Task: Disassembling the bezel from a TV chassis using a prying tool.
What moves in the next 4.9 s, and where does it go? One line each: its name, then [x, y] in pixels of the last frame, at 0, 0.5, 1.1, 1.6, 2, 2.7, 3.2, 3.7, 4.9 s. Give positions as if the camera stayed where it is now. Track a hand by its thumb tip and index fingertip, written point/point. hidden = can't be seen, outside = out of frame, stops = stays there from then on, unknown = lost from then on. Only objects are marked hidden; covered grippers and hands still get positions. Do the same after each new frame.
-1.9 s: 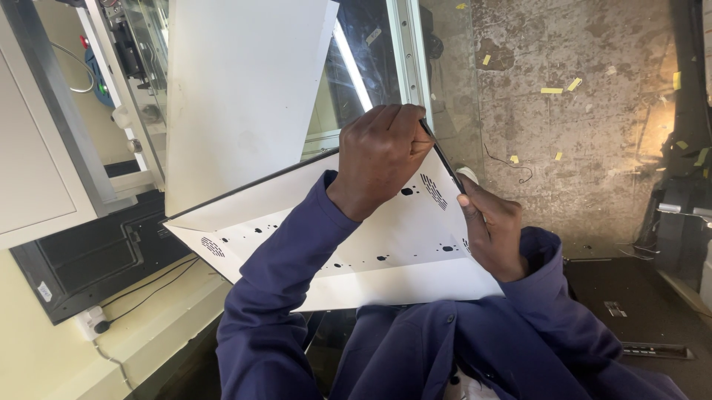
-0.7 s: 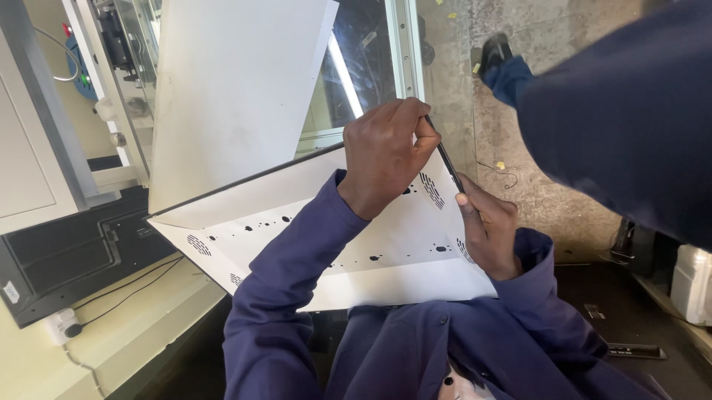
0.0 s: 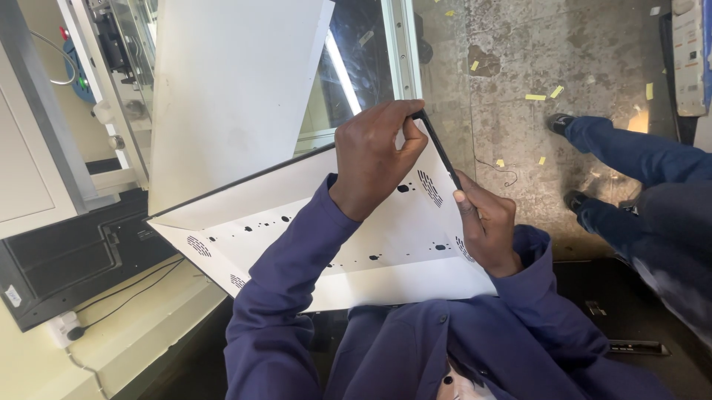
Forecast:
left hand: [406, 117]/[420, 104] [406, 112]/[420, 106] [413, 106]/[417, 105] [417, 103]/[419, 109] [418, 104]/[416, 116] [379, 107]/[384, 111] [421, 108]/[417, 108] [418, 115]/[419, 115] [422, 113]/[420, 105]

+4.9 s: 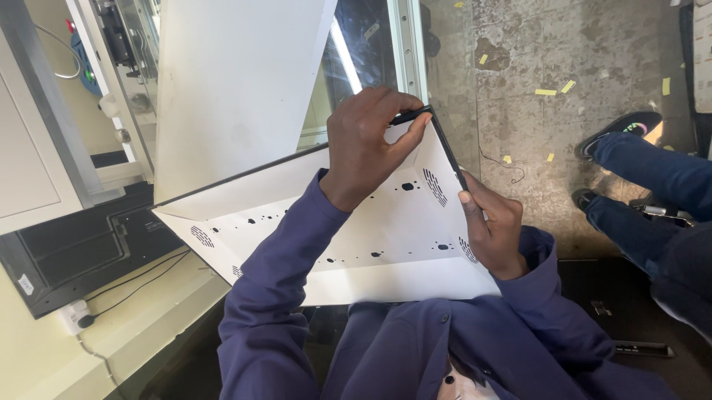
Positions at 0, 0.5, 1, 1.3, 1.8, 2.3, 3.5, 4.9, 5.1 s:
white TV chassis with black bezel: [338, 231] [340, 237] [336, 249] [336, 242] [320, 236] [304, 253] [293, 263] [289, 308] [290, 307]
left hand: [423, 112]/[421, 103] [418, 107]/[418, 115] [407, 111]/[412, 118] [348, 142]/[339, 152] [246, 297]/[259, 305] [258, 349]/[273, 366] [137, 326]/[151, 336] outside outside
right hand: [466, 192]/[454, 170] [467, 187]/[456, 166] [466, 186]/[454, 161] [472, 173]/[465, 150] [458, 145]/[448, 141] [456, 143]/[447, 143] [441, 122]/[434, 127] [471, 63]/[467, 81] [468, 69]/[468, 86]

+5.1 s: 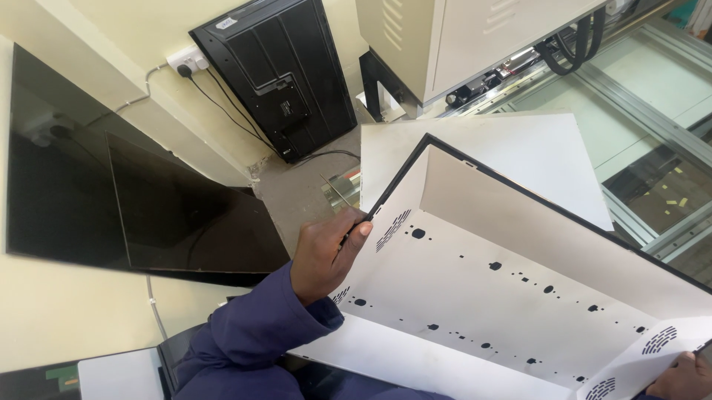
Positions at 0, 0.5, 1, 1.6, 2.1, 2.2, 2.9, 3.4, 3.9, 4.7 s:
white TV chassis with black bezel: [495, 302] [497, 300] [486, 275] [462, 203] [465, 187] [464, 186] [456, 184] stops
left hand: [365, 226]/[366, 233] [365, 222]/[364, 230] [369, 208]/[370, 216] [380, 183]/[383, 188] [389, 178]/[394, 180] [390, 177]/[396, 178] [393, 176]/[400, 173] [395, 182]/[401, 178] stops
right hand: [683, 352]/[674, 357] [690, 348]/[681, 340] [574, 195]/[574, 162] [457, 114]/[449, 115] [454, 100]/[453, 99] [450, 98]/[451, 100] [458, 108]/[454, 111] [463, 109]/[454, 114] [461, 105]/[447, 101] [454, 107]/[448, 113]

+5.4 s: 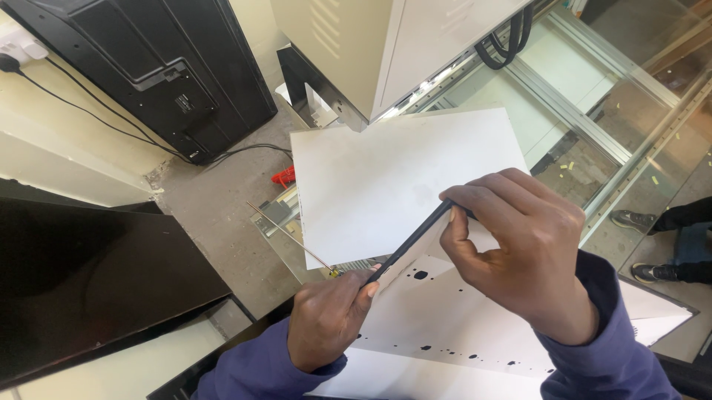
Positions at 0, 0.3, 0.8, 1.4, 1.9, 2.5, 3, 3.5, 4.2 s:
right hand: [461, 201]/[445, 202] [467, 204]/[444, 196] [453, 198]/[447, 206] [464, 208]/[444, 213] [472, 213]/[448, 206] [460, 202]/[453, 199] [468, 202]/[454, 209] [471, 209]/[450, 205] [467, 212]/[445, 196]

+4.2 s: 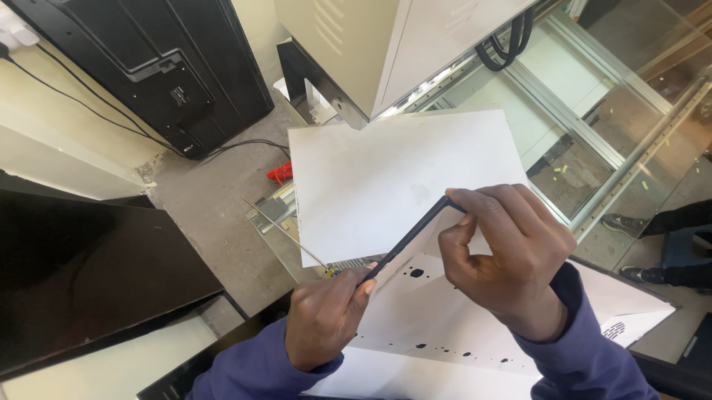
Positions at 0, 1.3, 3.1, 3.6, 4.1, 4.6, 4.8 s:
white TV chassis with black bezel: [468, 317] [472, 315] [533, 350] [516, 338] [500, 327] [486, 316] [483, 313]
right hand: [473, 212]/[452, 196] [460, 193]/[453, 197] [432, 174]/[426, 183] unknown

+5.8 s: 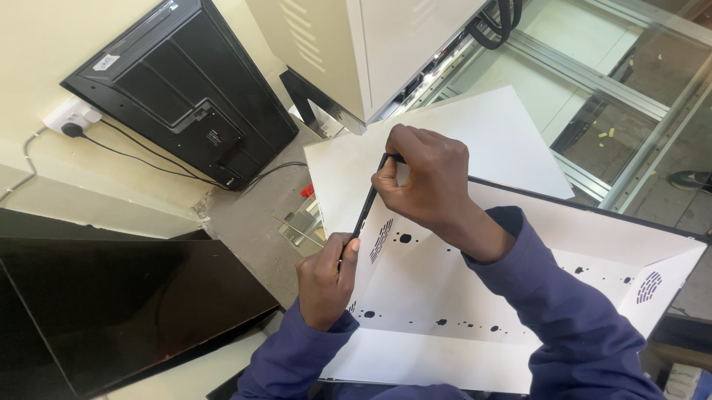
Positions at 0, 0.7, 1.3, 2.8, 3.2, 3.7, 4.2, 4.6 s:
right hand: [395, 158]/[389, 158] [401, 164]/[392, 164] [409, 159]/[394, 158] [397, 164]/[406, 172] [398, 164]/[404, 170] [387, 157]/[398, 171] [398, 168]/[398, 203] [392, 161]/[402, 191]

